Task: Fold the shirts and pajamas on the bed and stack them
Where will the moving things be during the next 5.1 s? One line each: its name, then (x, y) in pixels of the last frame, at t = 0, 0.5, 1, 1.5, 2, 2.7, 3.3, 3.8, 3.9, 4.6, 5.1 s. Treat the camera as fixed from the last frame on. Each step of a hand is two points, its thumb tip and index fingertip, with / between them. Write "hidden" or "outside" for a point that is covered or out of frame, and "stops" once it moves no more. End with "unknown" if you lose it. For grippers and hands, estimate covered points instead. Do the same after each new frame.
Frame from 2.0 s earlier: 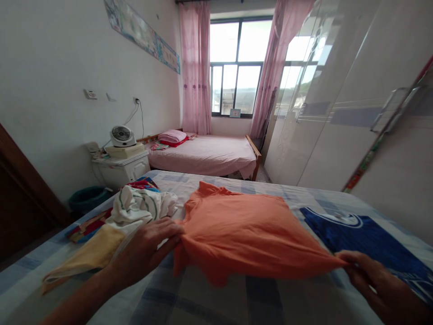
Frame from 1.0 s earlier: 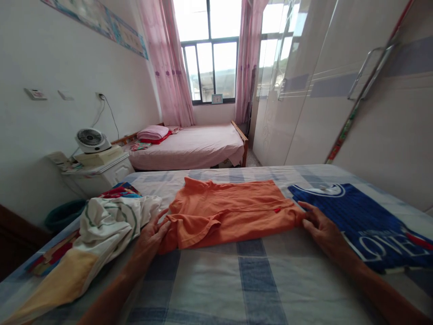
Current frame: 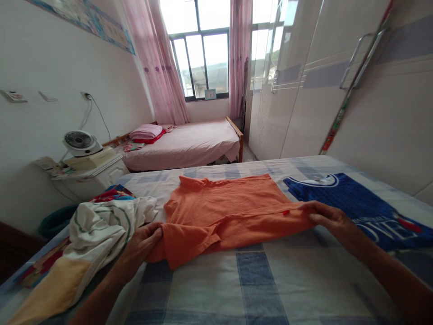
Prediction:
left hand: (171, 232)/(173, 231) (173, 236)/(177, 236) (173, 233)/(168, 247) (171, 234)/(168, 231) (184, 237)/(193, 223) (196, 243)/(198, 228) (197, 242)/(198, 223) (181, 219)/(184, 221) (180, 215)/(182, 217) (194, 237)/(198, 219) (182, 184)/(185, 179)

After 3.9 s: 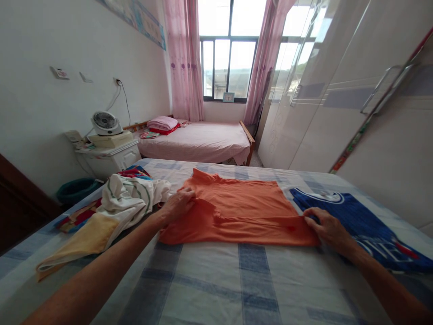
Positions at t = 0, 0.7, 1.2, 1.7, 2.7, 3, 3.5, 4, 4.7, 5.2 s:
left hand: (192, 201)/(193, 203) (202, 221)/(207, 208) (196, 175)/(198, 171) (196, 167)/(200, 164) (186, 182)/(184, 184) (185, 185)/(186, 186) (193, 193)/(196, 197) (190, 211)/(188, 212) (186, 206)/(193, 206) (187, 207)/(192, 210)
right hand: (306, 217)/(303, 218) (272, 224)/(270, 210) (277, 185)/(274, 182) (280, 180)/(277, 180) (284, 194)/(288, 201) (284, 191)/(286, 192) (266, 201)/(266, 193) (211, 211)/(214, 206) (214, 209)/(210, 202) (219, 203)/(213, 205)

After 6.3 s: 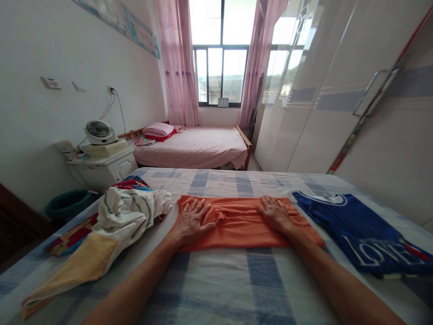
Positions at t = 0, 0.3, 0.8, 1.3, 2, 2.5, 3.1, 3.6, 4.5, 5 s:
orange T-shirt: (242, 223) (244, 222) (240, 221) (241, 222) (248, 221) (288, 220) (286, 222) (274, 222) (273, 222) (282, 218)
left hand: (215, 222)/(212, 205) (208, 218)/(209, 207) (183, 212)/(179, 220) (199, 216)/(195, 221) (203, 213)/(199, 201) (271, 189)/(266, 181) (264, 234)/(260, 213) (260, 230)/(259, 211) (241, 218)/(251, 208) (252, 209)/(259, 207)
right hand: (257, 206)/(259, 198) (284, 205)/(286, 198) (285, 205)/(285, 199) (286, 205)/(284, 199) (254, 216)/(250, 202) (302, 193)/(281, 198) (294, 199)/(296, 187) (276, 211)/(273, 201) (278, 211)/(274, 203) (288, 201)/(281, 194)

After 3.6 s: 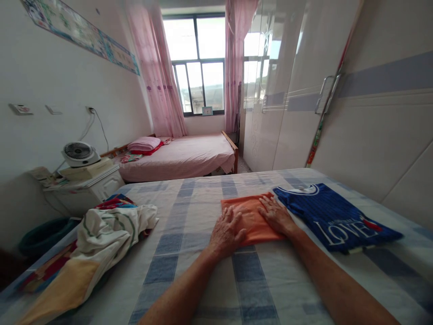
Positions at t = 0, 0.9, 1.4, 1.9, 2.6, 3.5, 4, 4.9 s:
orange T-shirt: (252, 219) (253, 219) (257, 214) (231, 204) (260, 229) (295, 225) (317, 223) (317, 223)
left hand: (243, 229)/(242, 211) (225, 220)/(234, 210) (232, 210)/(239, 207) (211, 184)/(210, 192) (261, 238)/(271, 232) (248, 226)/(253, 223) (248, 227)/(253, 231) (257, 233)/(258, 226)
right hand: (259, 209)/(256, 200) (260, 208)/(257, 201) (265, 197)/(261, 192) (273, 192)/(266, 188) (259, 218)/(256, 219) unknown

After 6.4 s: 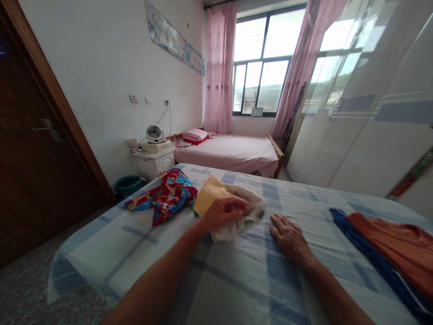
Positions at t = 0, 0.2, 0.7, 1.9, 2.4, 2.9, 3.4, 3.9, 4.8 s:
white smiley shirt with yellow sleeves: (230, 208) (249, 230) (245, 231) (256, 223) (257, 225) (257, 227) (254, 231) (255, 231) (253, 235)
left hand: (234, 205)/(239, 203) (234, 209)/(241, 205) (237, 212)/(239, 212) (249, 225)/(248, 228) (250, 228)/(253, 230) (258, 237)/(262, 224) (255, 226)/(260, 221) (257, 227)/(258, 224) (253, 232)/(259, 229)
right hand: (274, 228)/(270, 218) (277, 228)/(270, 218) (268, 224)/(265, 218) (283, 215)/(276, 218) (284, 218)/(282, 220) (271, 222)/(266, 220) (263, 226)/(261, 230) (261, 232)/(257, 227) (261, 234)/(261, 237)

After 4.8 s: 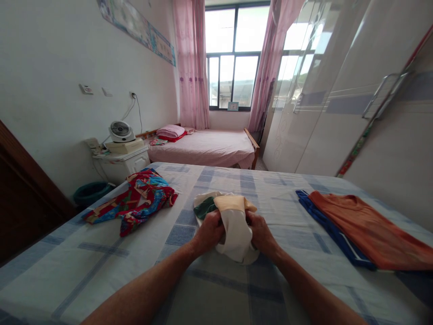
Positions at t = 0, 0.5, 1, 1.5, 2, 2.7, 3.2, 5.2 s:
white smiley shirt with yellow sleeves: (231, 226) (200, 184) (240, 201) (248, 229) (233, 224) (230, 225) (231, 225) (249, 229)
left hand: (230, 223)/(236, 219) (192, 174)/(193, 168) (186, 161)/(190, 159) (203, 199)/(207, 197) (263, 228)/(261, 223) (254, 222)/(251, 226) (252, 219)/(251, 224) (197, 208)/(199, 206)
right hand: (239, 223)/(239, 226) (238, 224)/(232, 217) (305, 168)/(299, 169) (297, 229)/(297, 231) (270, 210)/(266, 216) (262, 222)/(259, 231) (267, 218)/(263, 227) (350, 223)/(347, 222)

